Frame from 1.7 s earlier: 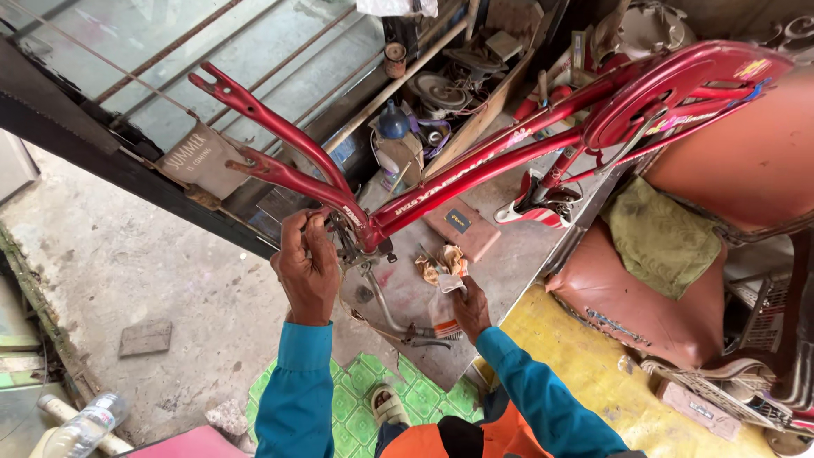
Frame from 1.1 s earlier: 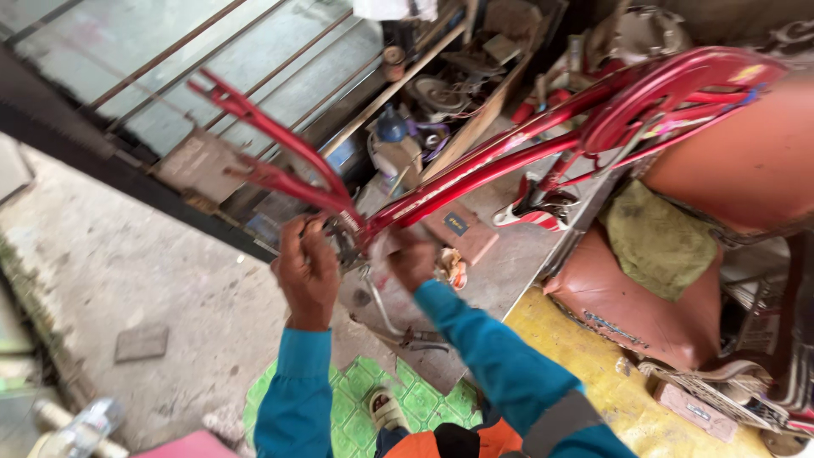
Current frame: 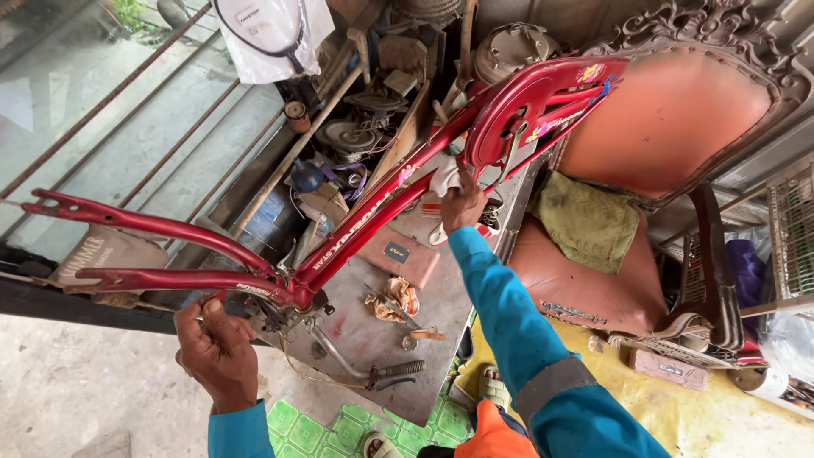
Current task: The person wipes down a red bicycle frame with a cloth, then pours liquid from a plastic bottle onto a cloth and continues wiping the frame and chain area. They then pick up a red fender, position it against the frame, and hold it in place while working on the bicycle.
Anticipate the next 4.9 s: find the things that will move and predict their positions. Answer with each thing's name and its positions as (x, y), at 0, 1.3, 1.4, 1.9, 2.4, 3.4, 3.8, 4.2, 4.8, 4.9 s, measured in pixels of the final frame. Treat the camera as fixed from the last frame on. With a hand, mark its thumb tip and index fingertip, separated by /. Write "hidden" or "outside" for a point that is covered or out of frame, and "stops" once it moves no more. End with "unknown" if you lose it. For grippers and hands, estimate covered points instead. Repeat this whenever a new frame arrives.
white cloth with orange stripe: (444, 178) (378, 233) (406, 216) (372, 212) (375, 208) (308, 248) (314, 268) (395, 245) stops
right hand: (452, 187)/(451, 164) (398, 232)/(401, 208) (417, 218)/(423, 196) (383, 225)/(384, 191) (380, 221)/(392, 181) (322, 302)/(292, 271) (330, 320)/(297, 291) (385, 257)/(395, 230) (403, 233)/(396, 230) (397, 231)/(391, 232)

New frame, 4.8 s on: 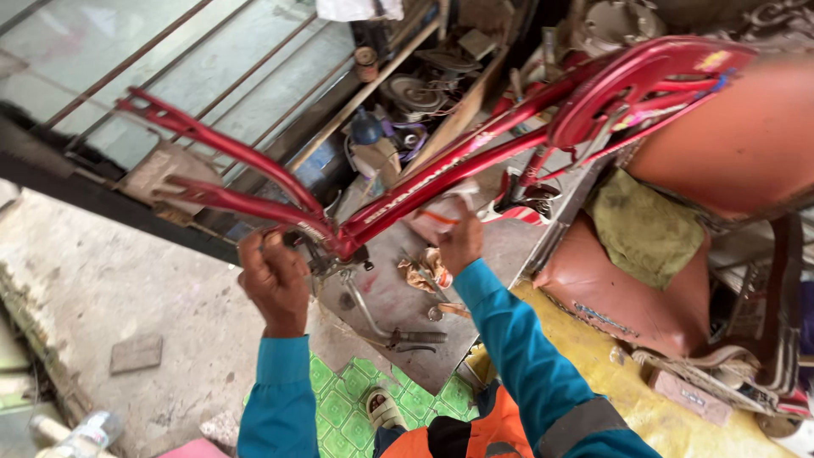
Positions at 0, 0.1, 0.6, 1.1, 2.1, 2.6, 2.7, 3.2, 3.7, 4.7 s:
white cloth with orange stripe: (443, 211) (443, 210) (424, 242) (485, 287) (457, 278) (457, 278) (457, 278) (457, 278) (457, 278) hidden
left hand: (274, 240)/(275, 233) (278, 238)/(279, 233) (283, 237)/(285, 230) (284, 237)/(286, 230) (272, 240)/(274, 234) (363, 327)/(350, 319) (378, 335)/(360, 325) (423, 321)/(412, 304) (526, 403)/(518, 374) outside
right hand: (456, 202)/(448, 198) (450, 199)/(443, 200) (432, 226)/(424, 226) (485, 263)/(476, 263) (471, 276)/(468, 275) (556, 345)/(565, 358) (568, 356)/(579, 362) (550, 434)/(546, 439) outside outside

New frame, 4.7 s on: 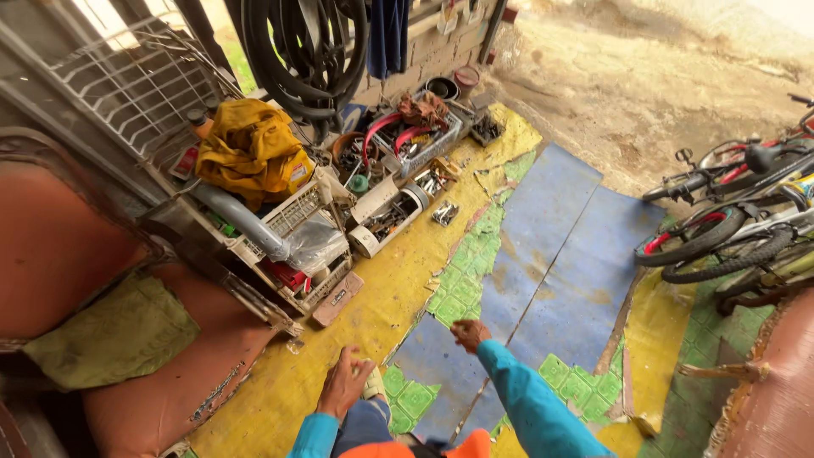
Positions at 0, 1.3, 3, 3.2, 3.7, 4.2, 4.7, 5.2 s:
red bicycle fender with wire stays: (407, 135) (407, 135) (407, 135) (405, 134) (424, 153) (452, 154) (437, 207) (362, 453)
left hand: (373, 364)/(357, 348) (408, 229)/(395, 229) (407, 247)/(396, 251) (412, 239)/(401, 242) (423, 206)/(412, 210) (455, 159)/(425, 146) (459, 214)/(436, 209) (442, 450)/outside
right hand: (446, 320)/(447, 318) (434, 178)/(437, 181) (402, 140)/(406, 146) (411, 140)/(414, 145) (442, 124)/(447, 130) (454, 101)/(455, 104) (418, 152)/(421, 159) (367, 338)/(391, 362)

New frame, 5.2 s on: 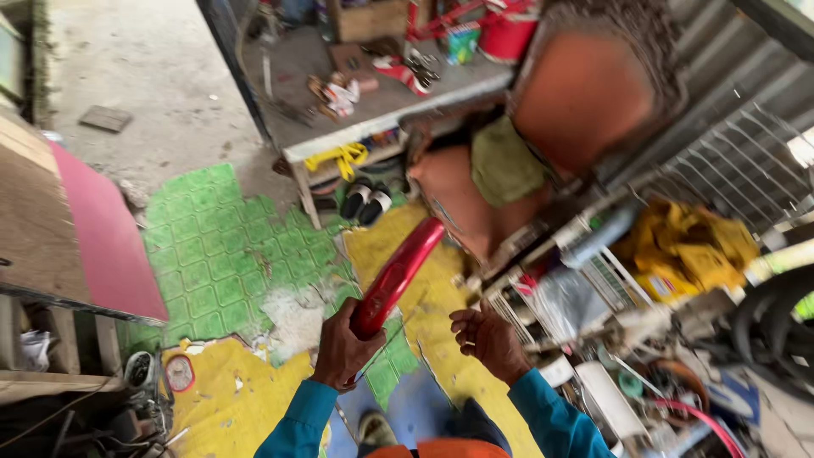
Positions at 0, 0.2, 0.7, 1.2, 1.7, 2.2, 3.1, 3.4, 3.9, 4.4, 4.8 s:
white cloth with orange stripe: (341, 95) (341, 95) (341, 95) (341, 95) (340, 100) (346, 48) (356, 33) (341, 10) (323, 11) (325, 25) (306, 9)
red bicycle fender with wire stays: (397, 276) (312, 206) (277, 51) outside outside outside outside outside outside outside outside
left hand: (383, 330)/(366, 313) (337, 280)/(316, 271) (307, 146)/(296, 145) (264, 72)/(263, 71) (234, 44)/(239, 47) (276, 46)/(277, 45) (279, 36)/(282, 33) (283, 43)/(284, 37) (289, 35)/(291, 34) outside/(300, 22) (312, 1)/(334, 19)
right hand: (487, 301)/(458, 319) (450, 254)/(428, 271) (377, 131)/(369, 140) (344, 89)/(354, 83) (338, 92)/(345, 92) (361, 55)/(362, 38) (343, 38)/(346, 30) (346, 20)/outside (331, 35)/outside (325, 40)/(332, 15) (289, 35)/(292, 5)

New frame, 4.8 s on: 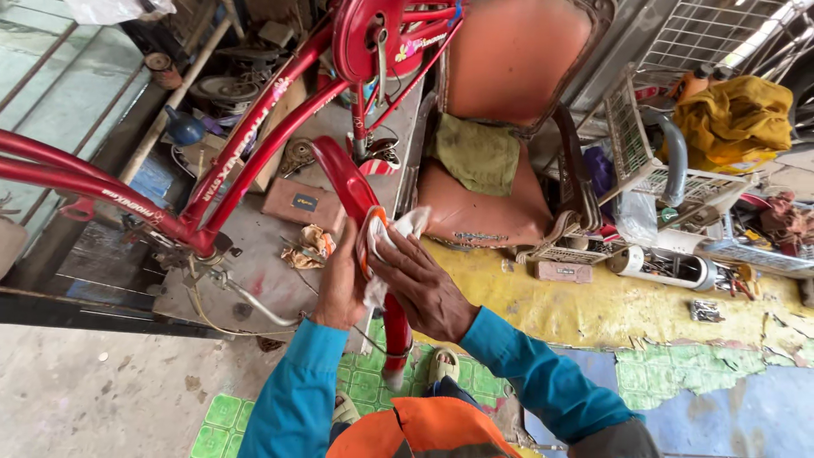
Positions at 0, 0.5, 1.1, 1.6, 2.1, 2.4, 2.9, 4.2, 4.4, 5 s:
white cloth with orange stripe: (384, 246) (487, 243) (436, 244) (456, 266) (478, 282) (503, 309) (508, 316) (507, 320) (480, 312) (337, 257)
red bicycle fender with wire stays: (374, 242) (415, 228) (408, 203) (429, 215) (440, 240) (426, 245) (436, 262) (375, 322) (332, 352) (233, 407)
left hand: (345, 221)/(380, 214) (400, 228)/(426, 220) (406, 228)/(429, 213) (397, 196)/(424, 186) (421, 200)/(445, 210) (387, 192)/(411, 200) (405, 210)/(425, 220) (381, 313)/(375, 308) (343, 349)/(331, 336) (256, 397)/(231, 390)
right hand: (395, 291)/(373, 259) (512, 258)/(499, 245) (435, 278)/(450, 236) (459, 287)/(469, 241) (499, 292)/(485, 285) (534, 327)/(507, 308) (486, 347)/(498, 325) (500, 324)/(490, 336) (481, 296)/(470, 314) (350, 244)/(358, 239)

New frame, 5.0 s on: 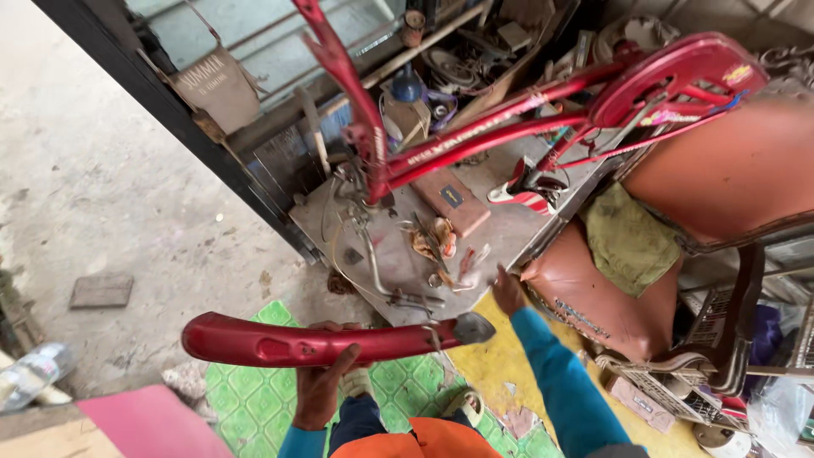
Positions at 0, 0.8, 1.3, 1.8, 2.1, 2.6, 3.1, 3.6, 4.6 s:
red bicycle fender with wire stays: (333, 346) (359, 270) (406, 229) outside outside (395, 35) (397, 93) (404, 111) (406, 121)
left hand: (354, 351)/(338, 330) (372, 282)/(364, 255) (365, 273)/(372, 230) (293, 226)/(295, 190) (272, 221)/(274, 189) (247, 150)/(220, 113) (277, 136)/(266, 109) (301, 158)/(291, 128) (306, 174)/(296, 151)
right hand: (480, 260)/(486, 258) (486, 289)/(470, 258) (545, 225)/(515, 201) outside outside outside outside (516, 13)/(501, 16) (495, 24)/(477, 28)

